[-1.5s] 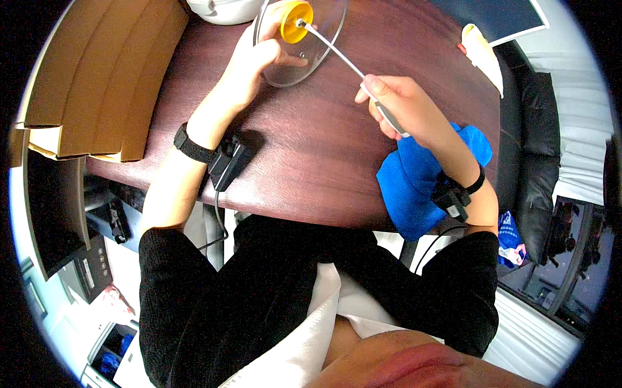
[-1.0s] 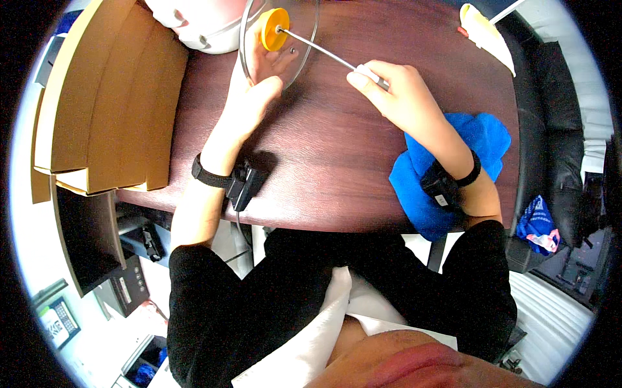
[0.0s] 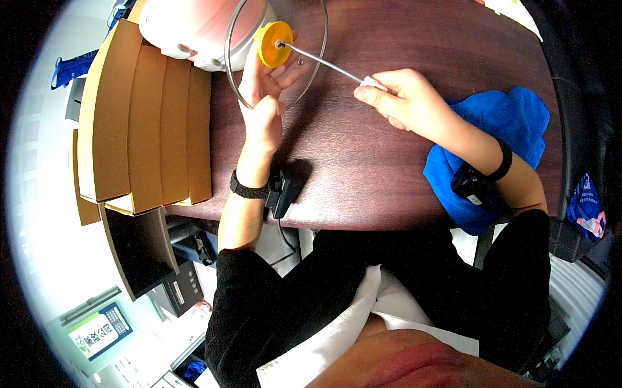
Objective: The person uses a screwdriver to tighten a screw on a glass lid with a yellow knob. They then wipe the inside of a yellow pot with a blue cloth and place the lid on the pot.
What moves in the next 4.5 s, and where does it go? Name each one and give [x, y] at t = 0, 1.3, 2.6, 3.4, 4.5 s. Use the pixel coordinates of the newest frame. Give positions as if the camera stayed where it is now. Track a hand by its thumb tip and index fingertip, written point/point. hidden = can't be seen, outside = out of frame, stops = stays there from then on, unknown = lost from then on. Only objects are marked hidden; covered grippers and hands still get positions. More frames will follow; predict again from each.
glass lid with yellow knob: [277, 45] [305, 62] [317, 74] [296, 62] [293, 60]
gray and white screwdriver: [360, 81] [408, 62] [401, 68] [383, 91] [394, 76]
left hand: [282, 97]/[268, 30] [266, 83]/[302, 45] [289, 95]/[314, 59] [274, 85]/[288, 47] [258, 85]/[285, 42]
right hand: [355, 94]/[366, 108] [429, 78]/[419, 46] [415, 83]/[416, 64] [388, 94]/[383, 107] [406, 94]/[411, 73]

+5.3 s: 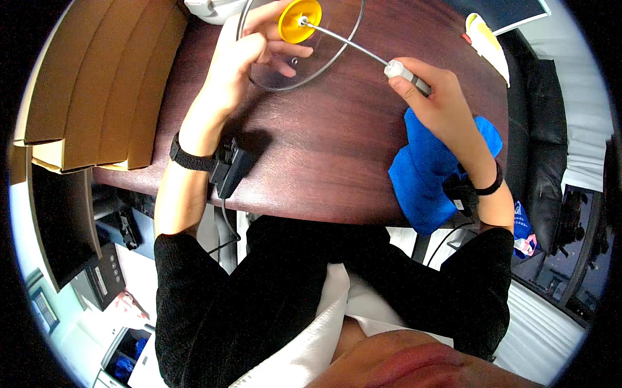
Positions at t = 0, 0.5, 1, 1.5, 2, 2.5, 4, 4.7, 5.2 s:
glass lid with yellow knob: [301, 21] [299, 20] [288, 7] [289, 5] [300, 15] [307, 18] [308, 22] [306, 24] [305, 30]
gray and white screwdriver: [387, 65] [371, 78] [362, 69] [359, 75] [390, 73] [390, 73] [385, 82] [380, 79] [377, 81]
left hand: [255, 39]/[290, 2] [268, 43]/[289, 1] [268, 48]/outside [265, 52]/outside [259, 38]/outside [268, 39]/[299, 3] [272, 46]/[302, 5] [281, 48]/[302, 10] [280, 50]/[298, 14]
right hand: [392, 80]/[393, 69] [383, 82]/[365, 99] [369, 76]/[356, 95] [373, 71]/[356, 106] [394, 88]/[401, 89] [395, 88]/[407, 95] [389, 96]/[395, 106] [381, 92]/[392, 99] [379, 91]/[387, 104]

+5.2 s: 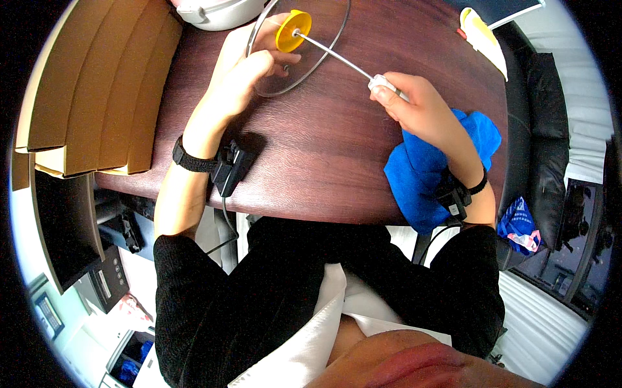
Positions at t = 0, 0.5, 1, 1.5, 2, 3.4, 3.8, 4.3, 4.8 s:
glass lid with yellow knob: [294, 32] [290, 29] [288, 28] [289, 29] [290, 29] [302, 28] [300, 16] stops
gray and white screwdriver: [369, 79] [361, 82] [353, 86] [349, 90] [348, 91] [408, 39] stops
left hand: [270, 53]/[288, 16] [271, 51]/[282, 13] [269, 54]/[279, 13] [273, 56]/[289, 20] [274, 58]/[290, 20] [247, 43]/[285, 17] [274, 26]/[288, 11] stops
right hand: [371, 89]/[380, 102] [366, 86]/[360, 108] [360, 87]/[351, 112] [357, 88]/[347, 116] [358, 87]/[342, 116] [406, 39]/[390, 44] stops

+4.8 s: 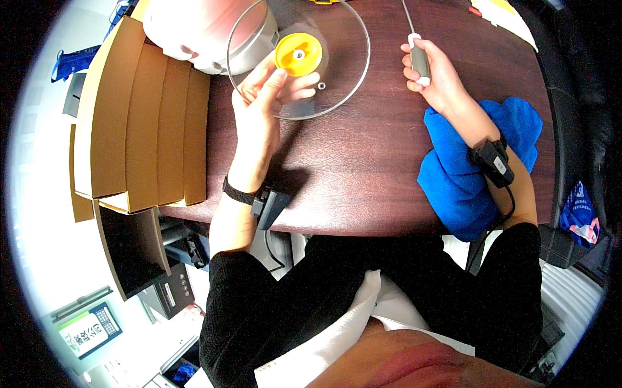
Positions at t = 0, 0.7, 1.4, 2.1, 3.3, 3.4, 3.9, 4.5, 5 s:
glass lid with yellow knob: [298, 55] [304, 46] outside outside outside stops
gray and white screwdriver: [414, 38] [421, 42] [447, 40] stops
yellow pot with black interior: [324, 2] [324, 2] [324, 2] [324, 2] [324, 2] [324, 2] [324, 2] [324, 2] outside
left hand: [281, 69]/[288, 49] [285, 61]/[288, 42] outside outside outside outside outside outside outside
right hand: [415, 39]/[402, 48] [404, 40]/[393, 53] [428, 46]/[434, 38] [423, 47]/[436, 38] [414, 47]/[429, 38] [415, 46]/[430, 37] [415, 47]/[431, 38] [419, 47]/[434, 39] [425, 47]/[437, 40]

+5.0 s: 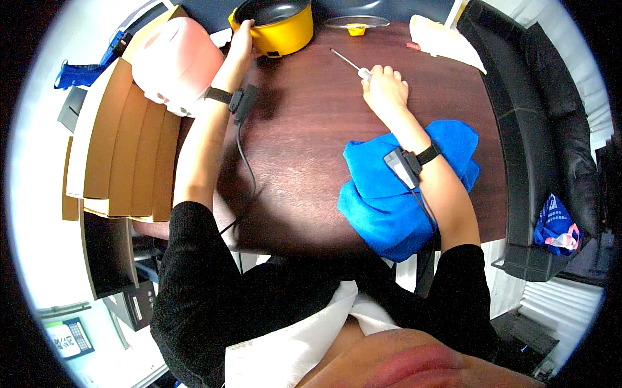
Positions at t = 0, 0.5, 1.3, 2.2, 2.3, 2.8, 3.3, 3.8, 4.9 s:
yellow pot with black interior: [276, 23] [270, 38] [284, 75] [261, 102] [261, 102] [252, 107] [227, 105] [216, 99] [236, 107]
blue cloth: [398, 191] [398, 191] [398, 191] [405, 190] [406, 190] [331, 159] [310, 134] [299, 109] [341, 134]
left hand: [252, 20]/[253, 25] [260, 60]/[245, 46] [261, 104]/[251, 83] [241, 109]/[221, 114] [243, 111]/[222, 116] [237, 113]/[217, 114] [216, 100]/[201, 118] [209, 93]/[200, 114] [219, 93]/[223, 119]
right hand: [364, 84]/[376, 75] [368, 82]/[380, 73] [348, 69]/[346, 55] [365, 197]/[368, 153] [363, 191]/[369, 156] [319, 138]/[322, 115] [262, 103]/[264, 92] [260, 76]/[263, 75] [293, 104]/[292, 95]

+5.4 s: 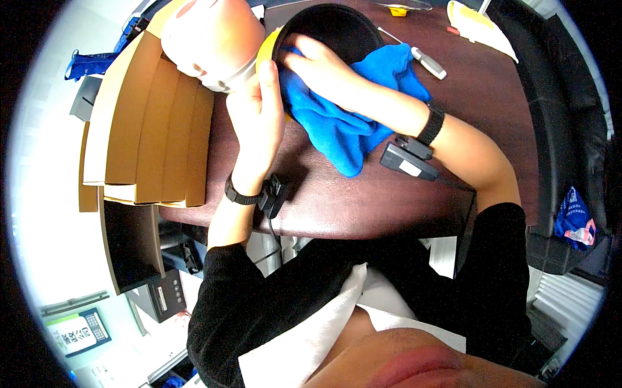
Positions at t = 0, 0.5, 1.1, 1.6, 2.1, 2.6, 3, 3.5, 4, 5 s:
yellow pot with black interior: [323, 50] [315, 67] [323, 75] [323, 81] [312, 70] [313, 71] [327, 75] [328, 84] [320, 76] [320, 78]
blue cloth: [344, 114] [400, 51] [410, 72] [388, 137] [378, 88] [404, 83] [375, 128] [404, 106] [367, 116] [372, 147]
left hand: [269, 63]/[270, 100] [274, 61]/[273, 93] [318, 101]/[286, 120] [322, 94]/[298, 116] [330, 103]/[304, 122] [315, 99]/[297, 115] [330, 104]/[306, 121] [325, 115]/[305, 132] [324, 109]/[300, 129] [318, 112]/[299, 130]
right hand: [278, 59]/[276, 53] [332, 95]/[332, 85] [355, 96]/[343, 75] [355, 115]/[361, 101] [372, 33]/[352, 38] [341, 66]/[339, 53] [338, 104]/[322, 98] [355, 91]/[354, 87] [339, 68]/[323, 48] [328, 120]/[322, 106]

